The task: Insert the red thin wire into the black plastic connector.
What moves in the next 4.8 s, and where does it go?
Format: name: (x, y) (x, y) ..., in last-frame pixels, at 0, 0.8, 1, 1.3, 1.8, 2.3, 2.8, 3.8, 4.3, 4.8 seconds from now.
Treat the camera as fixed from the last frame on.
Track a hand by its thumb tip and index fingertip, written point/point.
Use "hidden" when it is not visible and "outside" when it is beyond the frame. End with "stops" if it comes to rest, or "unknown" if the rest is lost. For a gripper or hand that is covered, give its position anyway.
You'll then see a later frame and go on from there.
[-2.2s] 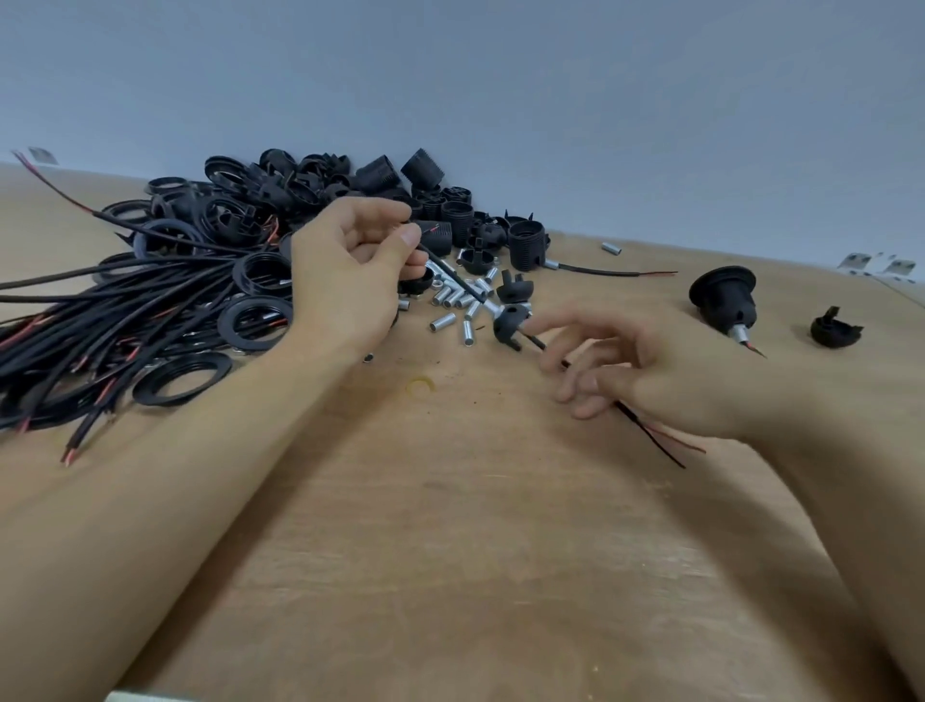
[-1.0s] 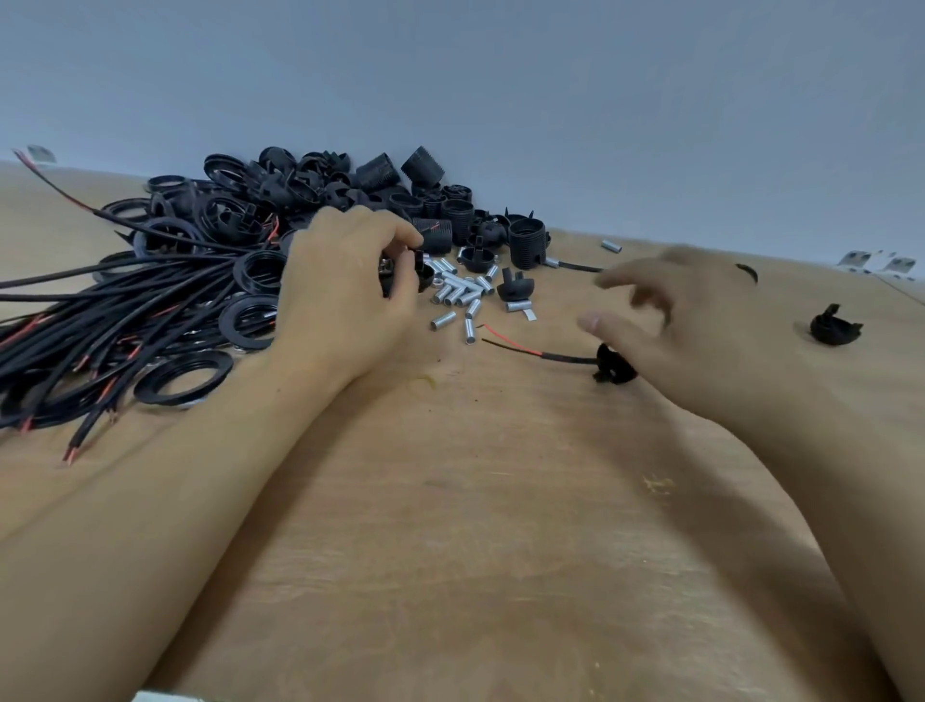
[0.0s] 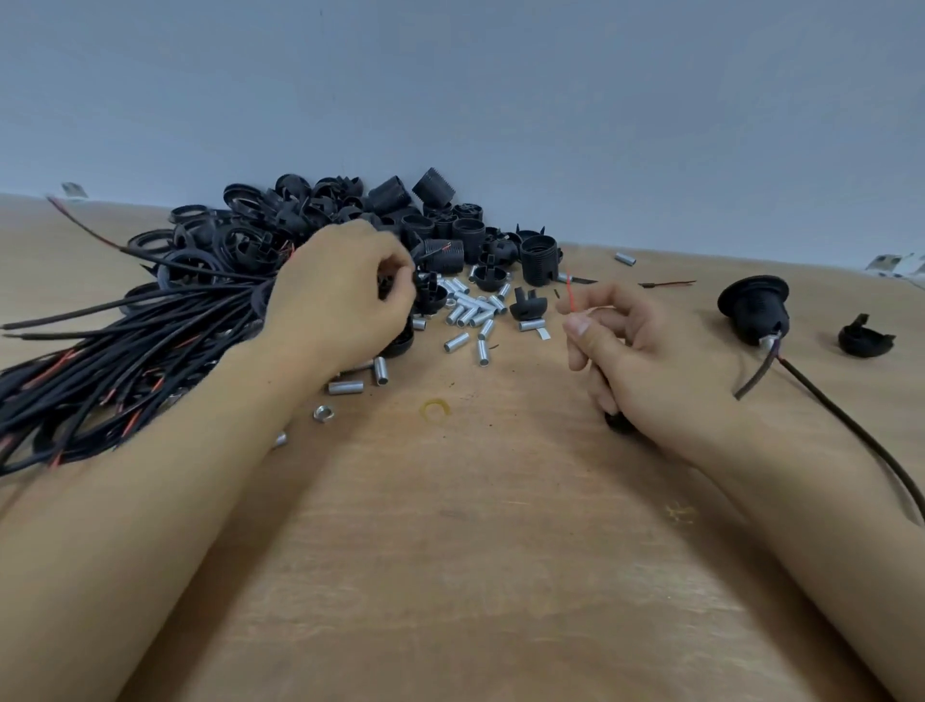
black cable with red and black wires: (754, 376) (793, 392) (786, 388) (751, 404) (768, 420) (759, 419) (760, 421) (786, 461) (777, 461) (749, 412)
black socket cap with metal stem: (620, 420) (625, 410) (633, 405) (602, 427) (605, 424) (598, 432) (596, 433) (579, 451) (573, 425) (580, 432)
black threaded socket shell: (439, 256) (489, 188) (497, 327) (500, 339) (507, 349) (496, 341) (501, 346) (495, 344) (505, 352) (502, 350)
left hand: (404, 263)/(411, 272) (514, 181)/(491, 153) (505, 285)/(522, 312) (514, 284)/(519, 333) (555, 361)/(528, 337) (539, 349)/(520, 331) (537, 358)/(525, 336) (529, 361)/(515, 334) (539, 359)/(522, 339) (533, 355)/(518, 343)
right hand: (569, 314)/(556, 305) (589, 292)/(577, 307) (586, 283)/(583, 296) (548, 326)/(544, 343) (549, 332)/(550, 356) (535, 328)/(541, 363) (533, 337)/(549, 366) (534, 310)/(521, 361) (538, 320)/(518, 270) (529, 336)/(516, 332)

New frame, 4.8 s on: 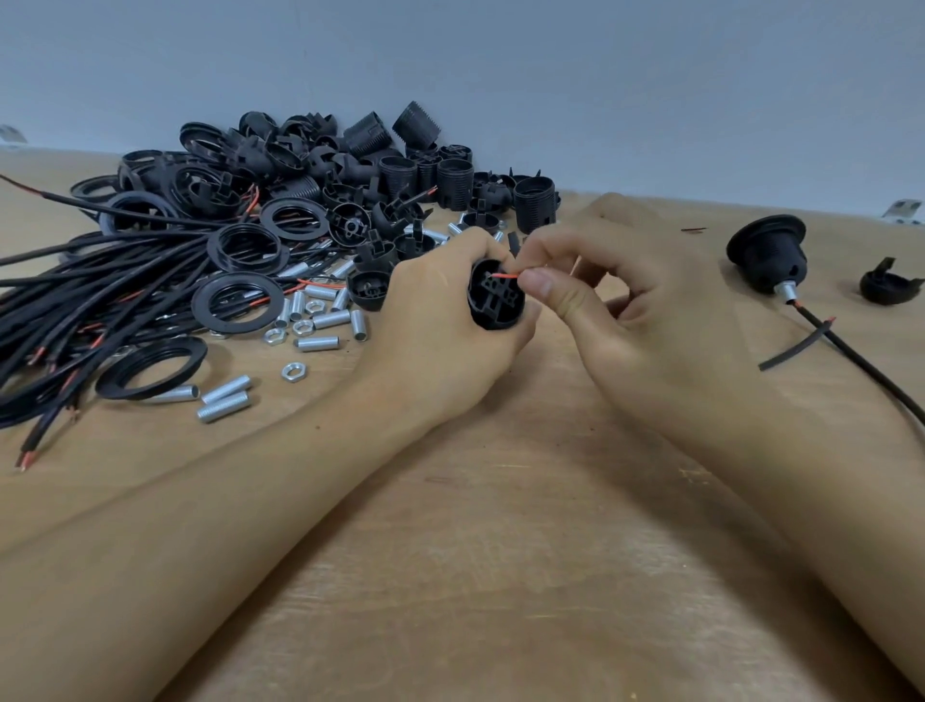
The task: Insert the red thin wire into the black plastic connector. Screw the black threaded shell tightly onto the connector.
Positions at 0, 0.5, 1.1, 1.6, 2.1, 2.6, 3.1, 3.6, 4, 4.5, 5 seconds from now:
black cable with red and black wires: (788, 352) (782, 346) (773, 351) (764, 352) (688, 394) (630, 323) (655, 273) (657, 293) (570, 282) (534, 299) (541, 297)
black socket cap with metal stem: (586, 382) (593, 389) (588, 396) (599, 388) (607, 381) (585, 314) (591, 271) (589, 264) (587, 277) (549, 293) (556, 300)
black threaded socket shell: (496, 294) (496, 295) (498, 296) (496, 312) (486, 306) (486, 280) (513, 298) (516, 268) (517, 267) (502, 298) (498, 304)
left hand: (531, 299)/(514, 286) (524, 310)/(515, 287) (525, 307)/(517, 286) (517, 316)/(517, 298) (487, 336)/(487, 281) (485, 311)/(499, 246) (539, 340)/(556, 264) (561, 303)/(531, 235) (555, 305)/(537, 232) (497, 244)/(519, 256) (502, 256)/(556, 276)
right hand: (527, 272)/(513, 268) (517, 281)/(513, 285) (520, 275)/(520, 281) (507, 297)/(506, 303) (641, 378)/(600, 323) (560, 356)/(563, 287) (563, 313)/(556, 246) (551, 296)/(554, 236) (543, 303)/(541, 267) (515, 324)/(507, 276) (543, 318)/(524, 301)

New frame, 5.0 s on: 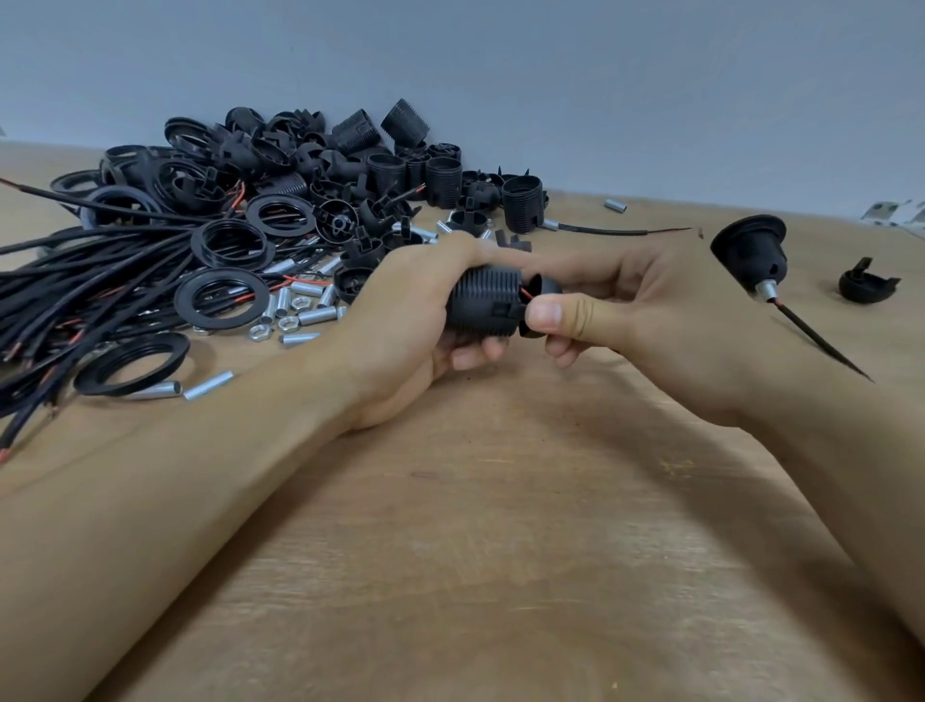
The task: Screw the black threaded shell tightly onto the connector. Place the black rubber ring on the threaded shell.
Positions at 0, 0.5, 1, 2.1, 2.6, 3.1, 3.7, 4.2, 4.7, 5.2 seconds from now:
black cable with red and black wires: (526, 294) (676, 247) (662, 245) (653, 245) (642, 255) (679, 268) (694, 277) (718, 260) (721, 257) (729, 277)
black socket cap with metal stem: (541, 297) (525, 308) (519, 314) (519, 314) (520, 311) (538, 313) (539, 316) (569, 278) (580, 284) (579, 280)
black threaded socket shell: (484, 301) (484, 314) (486, 324) (480, 323) (480, 322) (497, 300) (490, 305) (521, 258) (525, 274) (527, 268)
black ring: (231, 243) (231, 243) (231, 243) (231, 243) (231, 243) (231, 243) (344, 240) (475, 236) (489, 267) (495, 256)
left hand: (488, 253)/(542, 273) (474, 252)/(524, 270) (447, 245)/(478, 228) (434, 265)/(478, 244) (462, 252)/(522, 229) (460, 218)/(479, 237) (280, 230)/(265, 232) (466, 249)/(483, 209) (480, 257)/(494, 220) (481, 293)/(499, 211)
right hand: (528, 315)/(510, 297) (517, 330)/(487, 310) (508, 350)/(484, 315) (495, 352)/(489, 324) (492, 347)/(479, 302) (478, 340)/(483, 301) (494, 340)/(494, 305) (503, 297)/(519, 240) (518, 314)/(526, 247) (530, 315)/(534, 245)

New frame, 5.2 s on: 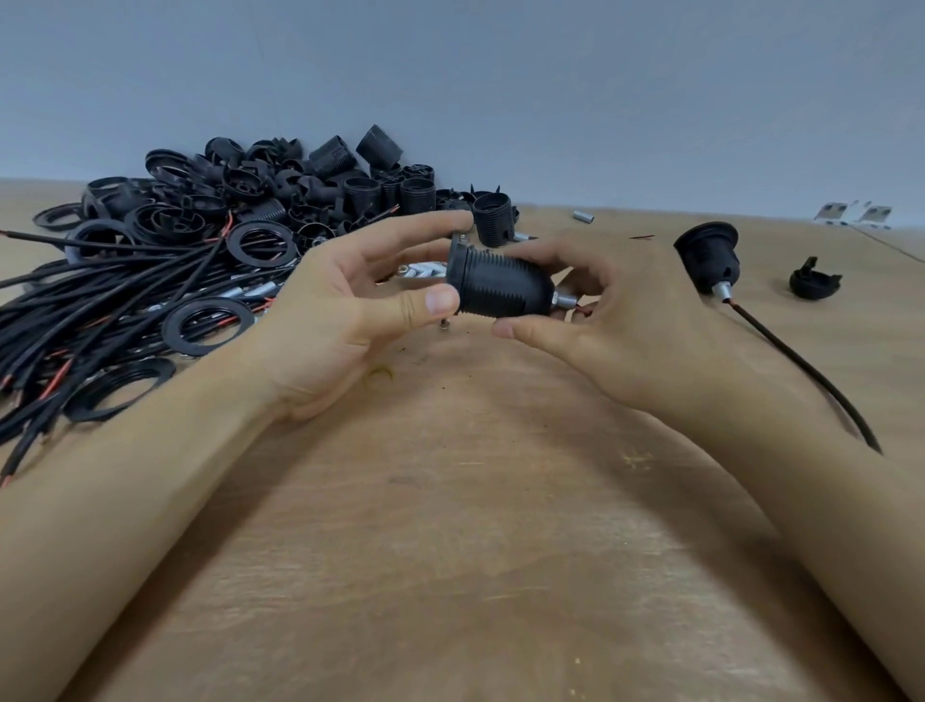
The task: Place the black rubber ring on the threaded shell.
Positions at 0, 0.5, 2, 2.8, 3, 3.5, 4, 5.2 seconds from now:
black cable with red and black wires: (668, 283) (678, 301) (682, 308) (685, 307) (684, 308) (684, 316) (687, 312) (863, 395)
black socket cap with metal stem: (539, 291) (520, 309) (528, 311) (522, 313) (523, 308) (522, 312) (526, 307) hidden
black threaded socket shell: (491, 282) (472, 298) (481, 303) (474, 302) (476, 297) (478, 304) (482, 296) (645, 244)
black ring: (457, 274) (441, 286) (444, 298) (437, 288) (444, 284) (446, 295) (458, 287) (636, 239)
left hand: (447, 308)/(462, 231) (374, 225)/(425, 196) (438, 261)/(461, 244) (382, 258)/(429, 218) (378, 245)/(412, 225) (386, 226)/(430, 227) (348, 196)/(411, 213) (390, 263)/(392, 267)
right hand: (496, 325)/(497, 260) (472, 335)/(485, 293) (486, 339)/(496, 290) (474, 340)/(496, 296) (473, 337)/(495, 295) (477, 338)/(496, 299) (481, 331)/(502, 289) (647, 264)/(689, 246)

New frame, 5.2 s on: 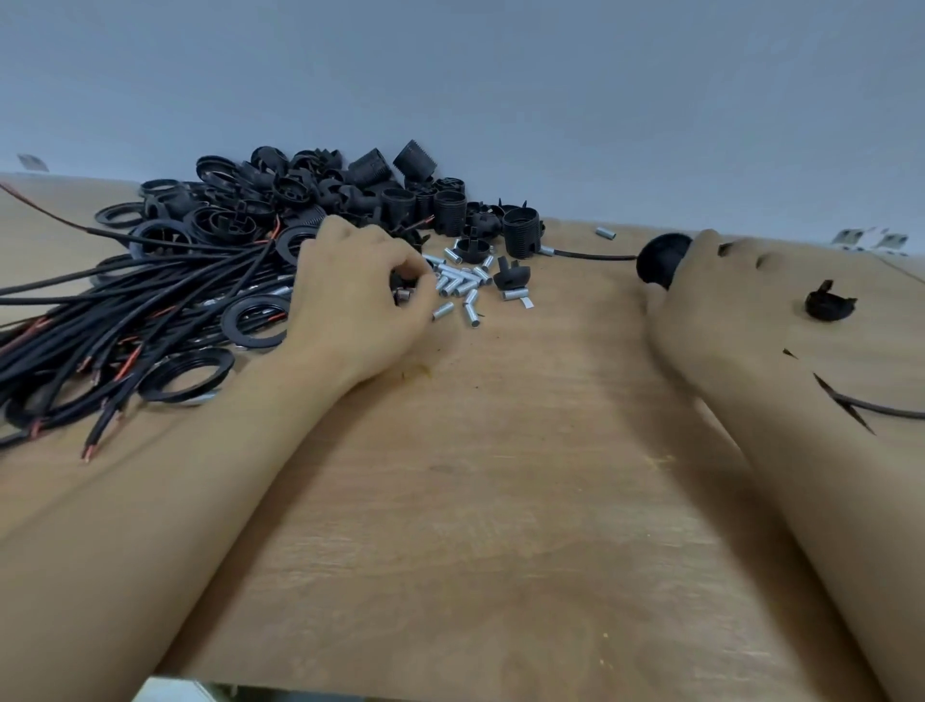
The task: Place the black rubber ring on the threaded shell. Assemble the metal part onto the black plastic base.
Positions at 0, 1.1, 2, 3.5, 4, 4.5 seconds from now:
black cable with red and black wires: (874, 408) (776, 385) stops
threaded metal tube: (471, 313) (508, 328) (509, 329) (522, 284) (530, 280) (531, 282)
left hand: (431, 270)/(430, 274) (445, 274)/(462, 269) (438, 269)/(428, 260) (480, 295)/(501, 259) (444, 295)/(499, 229) (466, 303)/(504, 237)
right hand: (669, 280)/(710, 265) (503, 325)/(515, 332) (510, 324)/(519, 331) (532, 273)/(520, 288) (542, 261)/(526, 282) (543, 262)/(527, 286)

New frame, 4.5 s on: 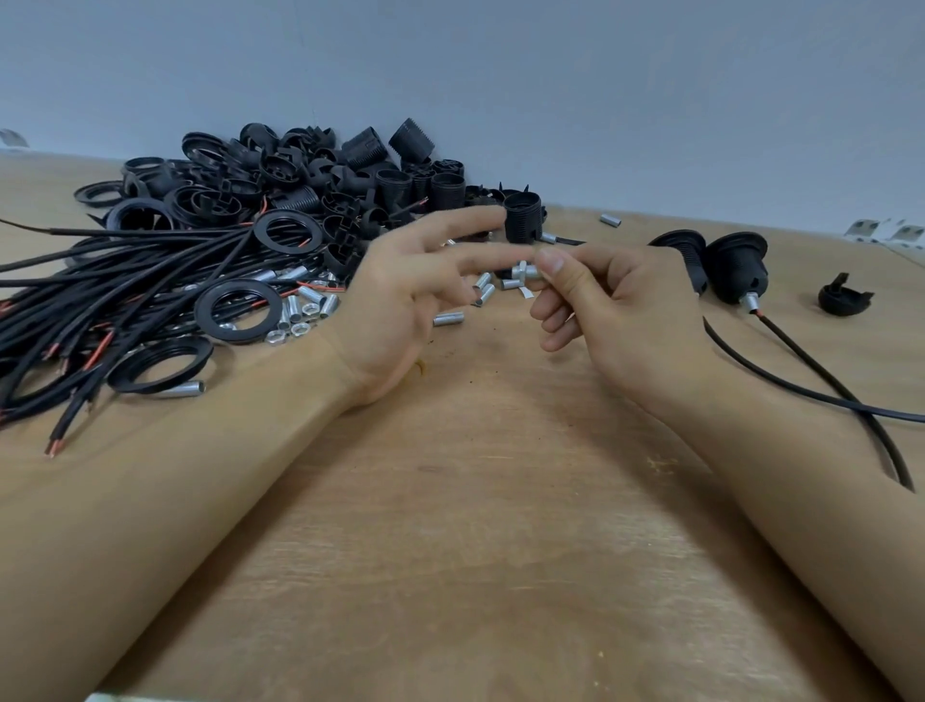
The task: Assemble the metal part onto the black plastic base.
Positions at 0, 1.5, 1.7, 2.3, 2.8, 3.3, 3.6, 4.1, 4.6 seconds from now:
threaded metal tube: (530, 271) (548, 285) (546, 293) (536, 274) (528, 256) (522, 265) (533, 260) (526, 269) hidden
metal hex nut: (520, 271) (538, 294) (538, 297) (527, 276) (516, 255) (515, 265) (519, 262) (520, 269) hidden
black plastic base cap: (366, 287) (366, 287) (368, 276) (374, 239) (489, 252) (490, 261) (495, 256) (499, 265) (499, 264)
left hand: (460, 292)/(502, 221) (490, 331)/(520, 245) (465, 284)/(501, 215) (410, 253)/(405, 204) (479, 238)/(487, 229) (482, 253)/(486, 235) (488, 253)/(488, 229) (496, 258)/(495, 237) (498, 255)/(496, 234)
right hand: (544, 249)/(526, 274) (557, 235)/(568, 303) (556, 246)/(564, 310) (551, 271)/(543, 269) (529, 261)/(531, 244) (530, 262)/(526, 266) (555, 218)/(530, 291) (531, 245)/(530, 310) (529, 247)/(528, 303)

